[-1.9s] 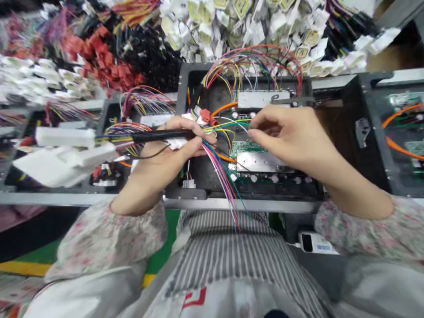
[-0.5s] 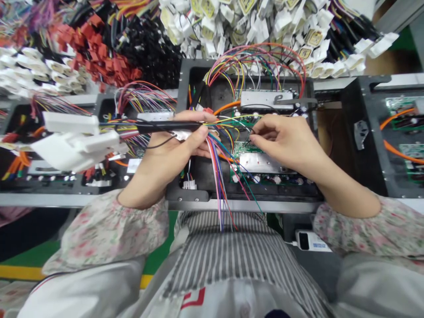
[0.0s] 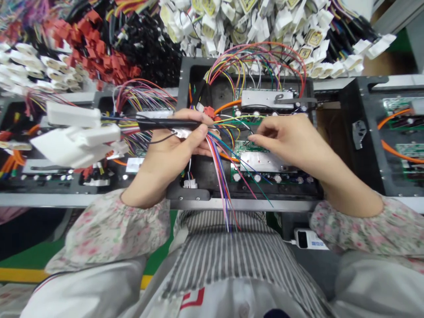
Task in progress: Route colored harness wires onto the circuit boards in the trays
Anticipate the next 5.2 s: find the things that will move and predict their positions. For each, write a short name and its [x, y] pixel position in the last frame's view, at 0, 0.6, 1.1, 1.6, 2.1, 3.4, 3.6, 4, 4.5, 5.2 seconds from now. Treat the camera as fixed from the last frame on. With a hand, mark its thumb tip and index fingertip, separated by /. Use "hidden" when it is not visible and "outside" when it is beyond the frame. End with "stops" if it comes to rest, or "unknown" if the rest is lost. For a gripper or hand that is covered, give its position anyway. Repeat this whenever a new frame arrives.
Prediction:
large multi-connector wire harness: [174, 125] [173, 126] [174, 122] [187, 132] [181, 123] [177, 133] [178, 131] [178, 129] [184, 131] [185, 133]
left hand: [215, 127]/[208, 122] [209, 136]/[205, 131] [209, 132]/[205, 129] [212, 134]/[217, 129] [216, 130]/[220, 116] [213, 137]/[212, 133] [215, 136]/[210, 130] [213, 134]/[214, 130] [221, 142]/[219, 133] [223, 135]/[223, 131]
right hand: [250, 139]/[257, 145] [247, 143]/[247, 146] [247, 144]/[253, 151] [297, 131]/[301, 135] [280, 135]/[280, 138] [251, 141]/[248, 143] [251, 140]/[248, 143] [251, 141]/[247, 146] [288, 145]/[286, 149] [293, 136]/[294, 139]

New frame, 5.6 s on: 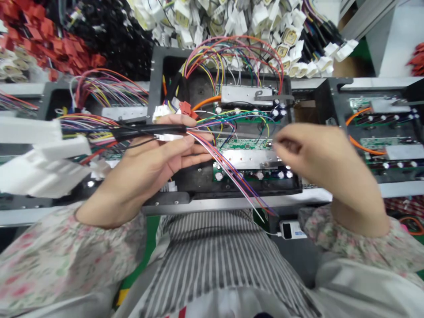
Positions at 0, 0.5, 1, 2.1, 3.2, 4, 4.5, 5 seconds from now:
large multi-connector wire harness: [156, 131] [159, 130] [159, 127] [159, 120] [175, 122] [185, 126] [196, 120] [196, 125]
left hand: [198, 136]/[197, 125] [197, 131]/[196, 122] [195, 128]/[206, 127] [197, 114]/[197, 113] [194, 124]/[199, 113] [177, 130]/[188, 132] [174, 125]/[179, 124] [189, 139]/[179, 122]
right hand: [274, 147]/[270, 152] [277, 134]/[277, 135] [275, 135]/[276, 138] [271, 172]/[274, 180] [266, 138]/[263, 141] [255, 142]/[237, 131] [299, 147]/[301, 147] [286, 149]/[289, 151]

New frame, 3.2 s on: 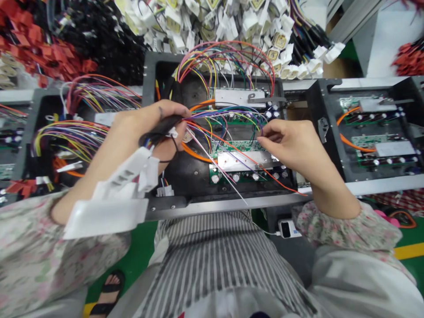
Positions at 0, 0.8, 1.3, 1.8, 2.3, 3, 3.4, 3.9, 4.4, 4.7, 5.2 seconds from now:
large multi-connector wire harness: [169, 126] [179, 131] [189, 124] [190, 128] [188, 131] [190, 125] [195, 124] [197, 126] stops
left hand: [187, 128]/[192, 117] [171, 135]/[183, 136] [168, 130]/[173, 128] [184, 143]/[174, 126] [180, 141]/[176, 125] [211, 146]/[204, 151] [211, 139]/[211, 146] [213, 137]/[207, 140] [206, 143]/[200, 139] [209, 138]/[203, 136] [215, 120]/[207, 129]
right hand: [260, 139]/[258, 142] [249, 144]/[232, 133] [293, 147]/[294, 147] [281, 149]/[284, 151] [267, 150]/[274, 154] [248, 136]/[246, 139] [244, 139]/[241, 142] [228, 150]/[231, 160] [222, 139]/[214, 140] [220, 139]/[212, 141] [249, 140]/[249, 148]

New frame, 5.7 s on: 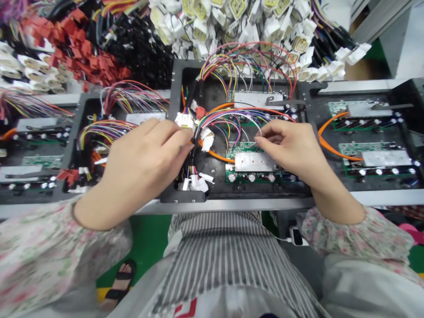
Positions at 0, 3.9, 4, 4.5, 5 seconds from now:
large multi-connector wire harness: [201, 128] [49, 143] stops
black tray with boards and orange cables: [368, 137] [345, 156] [326, 160] [216, 154] [182, 150]
black tray with partly wired boards: outside outside outside outside [400, 134]
left hand: [193, 147]/[188, 139] [293, 191]/[291, 186] [268, 192]/[269, 186] [176, 193]/[177, 191] [142, 180]/[127, 191]
right hand: [259, 139]/[258, 144] [327, 194]/[298, 175] [294, 195]/[282, 176] [419, 154]/outside [354, 168]/[361, 159]

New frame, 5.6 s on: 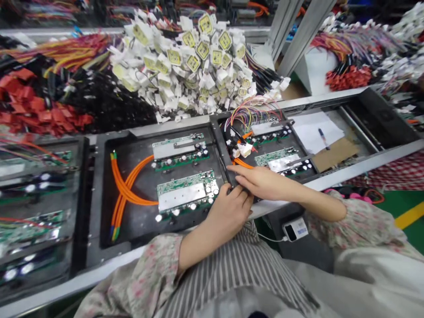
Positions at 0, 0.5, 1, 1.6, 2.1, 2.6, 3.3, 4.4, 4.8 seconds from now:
small wire harness with white connector: hidden hidden [258, 74] [260, 119] [192, 159] [207, 155] [206, 155] [202, 153] [202, 153]
black tray with partly wired boards: [264, 148] [262, 152] [248, 156] stops
left hand: [251, 208]/[251, 196] [252, 205]/[249, 198] [236, 212]/[234, 203] [258, 131]/[254, 114] [212, 151]/[204, 156] [229, 157]/[226, 150] [223, 151]/[220, 145] [216, 150]/[214, 147] [216, 149]/[215, 147]
right hand: [237, 177]/[226, 167] [278, 91]/[272, 89] [261, 92]/[258, 87] [282, 113]/[253, 106] [270, 177]/[263, 172] [263, 153]/[263, 154] [259, 155]/[261, 156] [249, 159]/[251, 161] [249, 158]/[251, 161]

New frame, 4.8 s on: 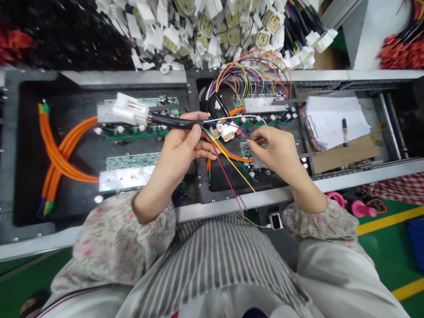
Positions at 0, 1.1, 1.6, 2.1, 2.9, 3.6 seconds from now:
small wire harness with white connector: [189, 124] [190, 125] [193, 126] [194, 127] [198, 131] [198, 131]
left hand: [207, 121]/[207, 118] [205, 124]/[208, 117] [204, 126]/[209, 119] [205, 128]/[212, 119] [208, 132]/[215, 122] [208, 131]/[215, 121]
right hand: [251, 141]/[252, 146] [249, 143]/[252, 147] [250, 145]/[251, 149] [245, 148]/[251, 152] [249, 140]/[250, 143] [245, 144]/[246, 149]

